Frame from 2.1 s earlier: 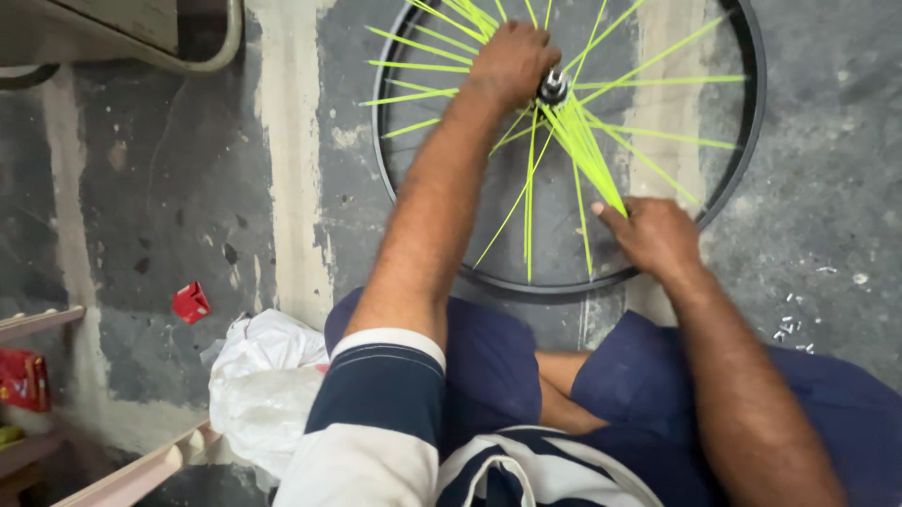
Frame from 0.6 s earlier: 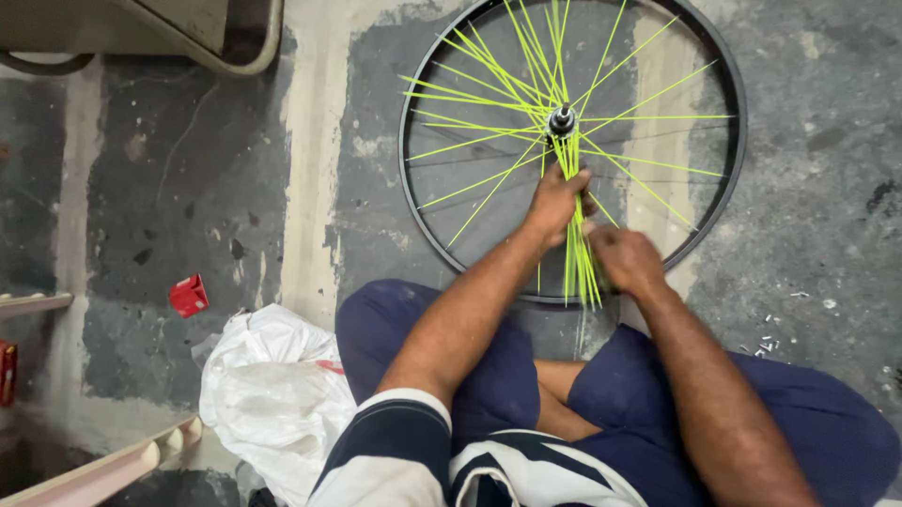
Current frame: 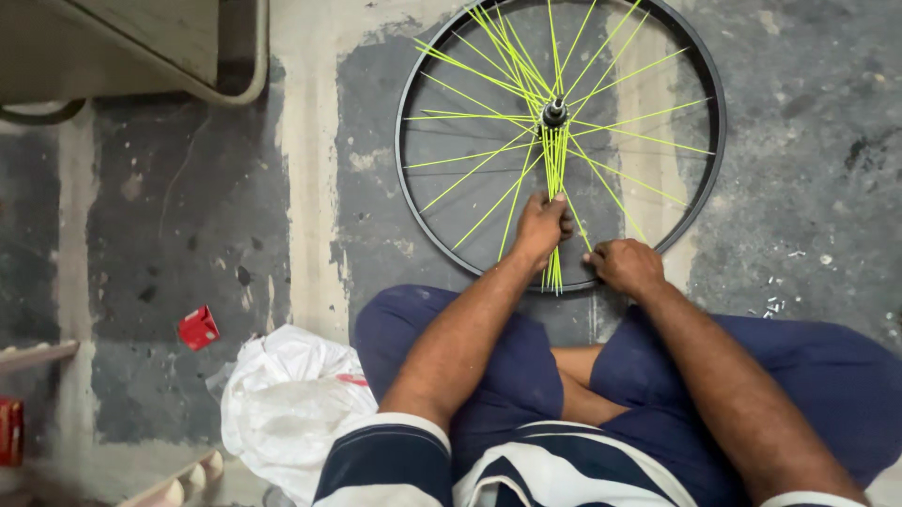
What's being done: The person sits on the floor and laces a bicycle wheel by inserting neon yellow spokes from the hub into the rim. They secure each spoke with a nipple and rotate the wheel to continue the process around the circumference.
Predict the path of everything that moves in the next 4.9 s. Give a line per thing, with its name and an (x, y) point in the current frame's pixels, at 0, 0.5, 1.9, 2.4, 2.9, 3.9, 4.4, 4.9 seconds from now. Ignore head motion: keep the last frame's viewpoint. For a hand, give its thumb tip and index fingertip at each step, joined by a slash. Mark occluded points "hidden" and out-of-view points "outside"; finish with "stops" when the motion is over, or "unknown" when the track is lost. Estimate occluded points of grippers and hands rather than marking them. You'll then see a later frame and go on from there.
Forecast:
left hand: (563, 196)/(562, 200) (572, 199)/(564, 198) (541, 183)/(535, 180) (539, 185)/(528, 182) (538, 182)/(529, 179) (573, 195)/(581, 202) (600, 203)/(584, 194) (603, 210)/(582, 197)
right hand: (585, 258)/(598, 260) (563, 166)/(571, 163) (556, 202)/(563, 214) (554, 205)/(563, 214) (549, 210)/(548, 209) (578, 276)/(578, 288) (667, 269)/(660, 255) (658, 263)/(665, 266)

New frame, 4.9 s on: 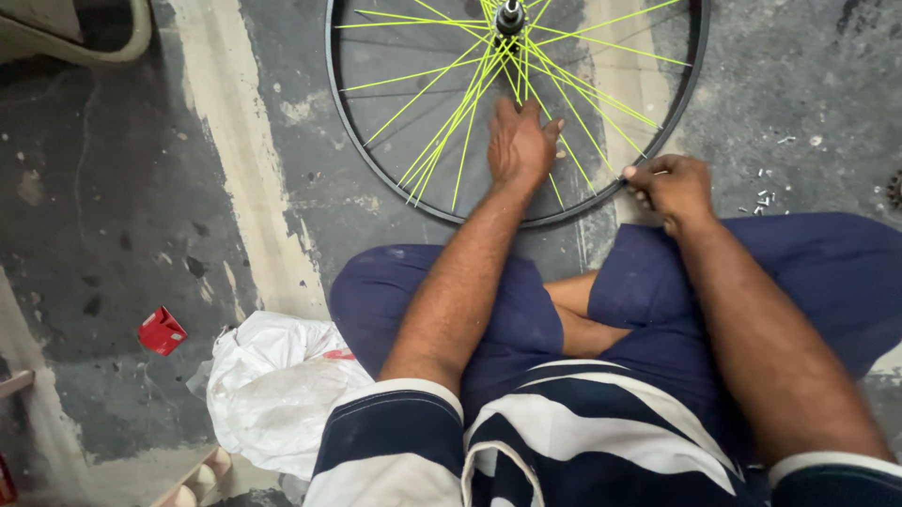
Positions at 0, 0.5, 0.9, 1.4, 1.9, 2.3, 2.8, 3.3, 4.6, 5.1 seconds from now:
left hand: (560, 123)/(536, 111) (581, 171)/(563, 162) (599, 172)/(578, 162) (605, 164)/(587, 155) (605, 162)/(585, 155) (607, 162)/(588, 153) (607, 169)/(602, 140) (601, 191)/(609, 176) stops
right hand: (626, 173)/(634, 175) (625, 178)/(630, 182) (623, 201)/(627, 198) (619, 198)/(634, 191) (612, 198)/(632, 194) (614, 194)/(633, 193) (608, 194)/(619, 183) (601, 207)/(609, 197) stops

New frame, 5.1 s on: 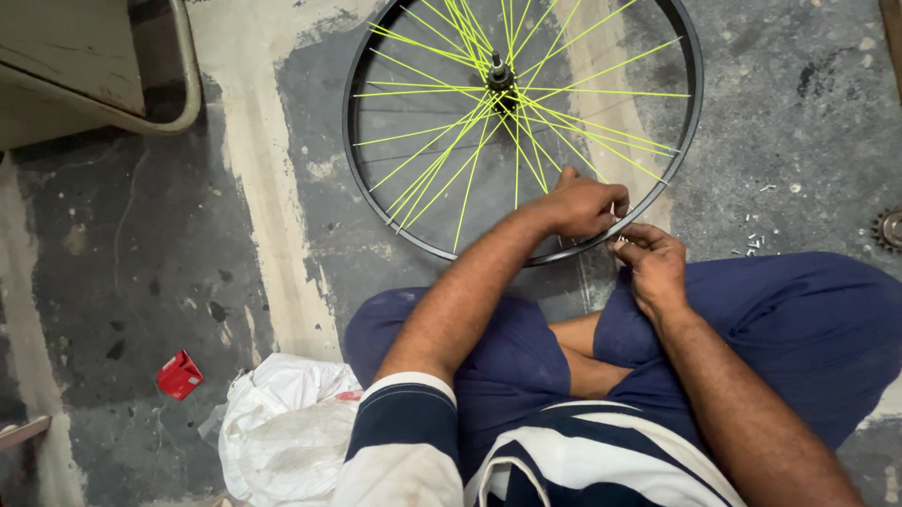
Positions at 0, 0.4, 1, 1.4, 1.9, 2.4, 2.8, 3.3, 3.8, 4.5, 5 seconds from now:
bicycle wheel with black rim and neon yellow spokes: (516, 93) (518, 90) (523, 94) (528, 97) (531, 99) (488, 109) (482, 97) (481, 99) (482, 98) (481, 99) (489, 102)
left hand: (611, 224)/(618, 213) (607, 226)/(619, 213) (583, 182)/(555, 158) (540, 216)/(532, 213) (553, 245)/(545, 246) (595, 206)/(584, 198) (592, 198)/(584, 190) (592, 199)/(583, 191) (596, 207)/(581, 193) stops
right hand: (616, 245)/(618, 233) (617, 242)/(618, 231) (620, 234)/(624, 227) (621, 235)/(622, 226) (628, 239)/(630, 230) (659, 192)/(673, 190) (612, 236)/(614, 228) (601, 225)/(615, 220) stops

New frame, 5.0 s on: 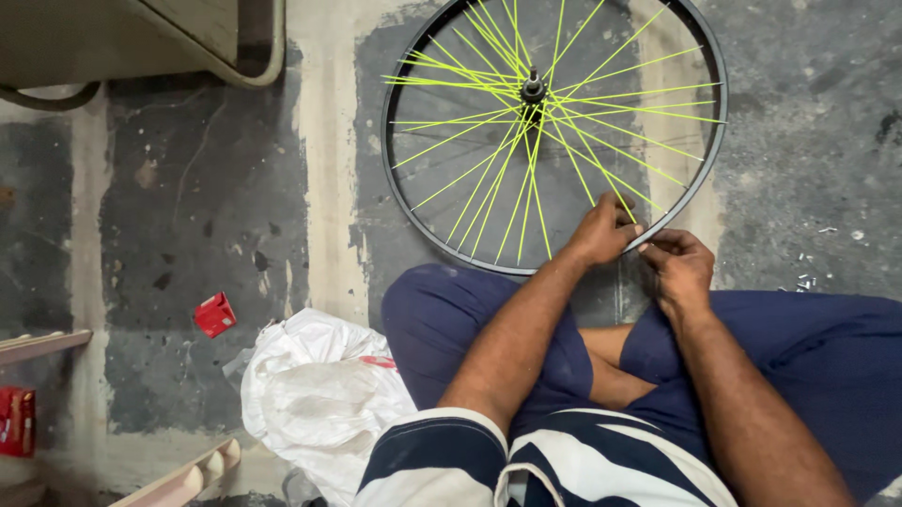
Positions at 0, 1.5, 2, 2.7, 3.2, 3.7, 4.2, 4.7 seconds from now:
bicycle wheel with black rim and neon yellow spokes: (547, 108) (551, 107) (555, 118) (560, 119) (568, 119) (564, 117) (556, 118) (544, 112)
left hand: (642, 227)/(624, 205) (648, 223)/(630, 206) (535, 144)/(523, 124) (520, 168)/(518, 156) (569, 196)/(553, 182) (626, 196)/(603, 185) (619, 240)/(604, 231) (643, 214)/(625, 209)
right hand: (642, 246)/(654, 236) (663, 238)/(662, 231) (672, 235)/(672, 228) (679, 232)/(678, 225) (684, 234)/(684, 225) (683, 235)/(681, 225) (682, 243)/(683, 233) (669, 240)/(671, 243)

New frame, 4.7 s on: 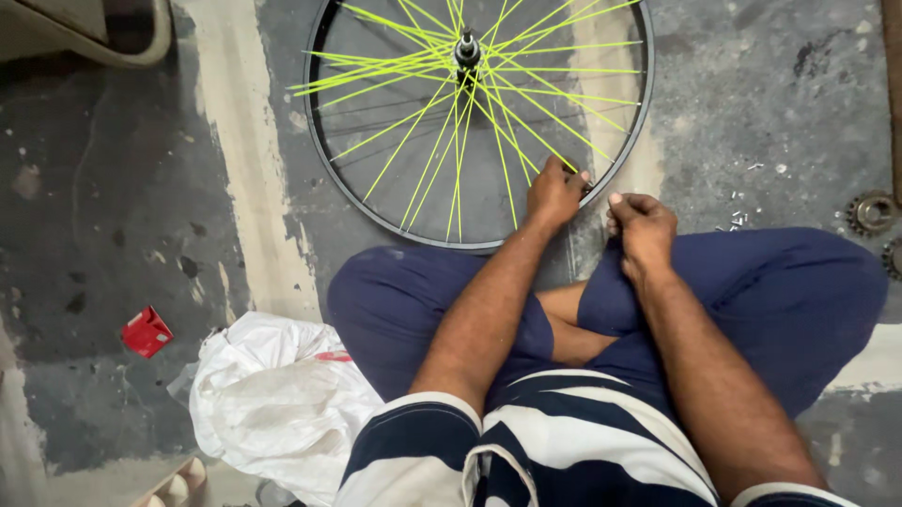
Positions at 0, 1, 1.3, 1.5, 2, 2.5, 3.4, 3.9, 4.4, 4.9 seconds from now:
left hand: (585, 173)/(568, 169) (583, 177)/(572, 172) (590, 197)/(596, 178) (588, 195)/(597, 174) (591, 193)/(601, 172) (589, 188)/(602, 170) (590, 184)/(602, 170) (582, 160)/(588, 143) (536, 197)/(525, 194) (578, 196)/(568, 187)
right hand: (613, 197)/(615, 200) (595, 202)/(600, 198) (594, 206)/(596, 199) (593, 209)/(594, 200) (594, 210)/(596, 196) (599, 212)/(600, 195) (600, 210)/(600, 191) (602, 206)/(602, 189) (608, 209)/(604, 198) (607, 210)/(603, 200)

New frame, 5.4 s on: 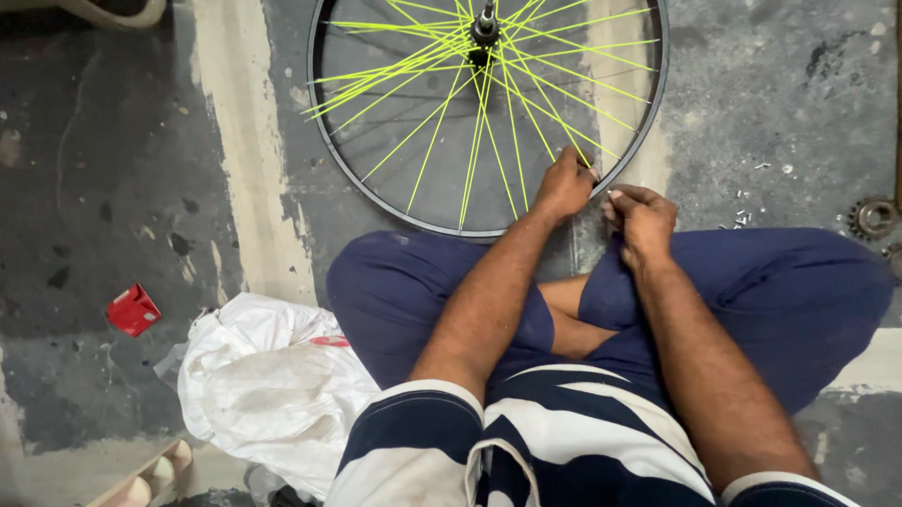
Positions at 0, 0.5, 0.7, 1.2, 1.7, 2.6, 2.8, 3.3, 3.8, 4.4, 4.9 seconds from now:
bicycle wheel with black rim and neon yellow spokes: (485, 48) (486, 51) (487, 51) (487, 50) (488, 52) (494, 53) (494, 55) (493, 54) (494, 55) (499, 74) (493, 72)
left hand: (594, 170)/(584, 160) (591, 170)/(583, 160) (591, 170)/(581, 161) (598, 175)/(579, 161) (597, 178)/(577, 163) (601, 174)/(579, 160) (601, 175)/(582, 161) (604, 174)/(586, 160) (603, 175)/(580, 165) (501, 96)/(489, 100) (445, 84)/(444, 81)
right hand: (616, 194)/(616, 190) (600, 194)/(602, 186) (599, 195)/(603, 187) (596, 197)/(604, 188) (594, 200)/(603, 188) (598, 200)/(607, 186) (600, 201)/(609, 185) (601, 202)/(611, 184) (606, 187)/(610, 186) (567, 205)/(578, 201) (562, 201)/(574, 197)

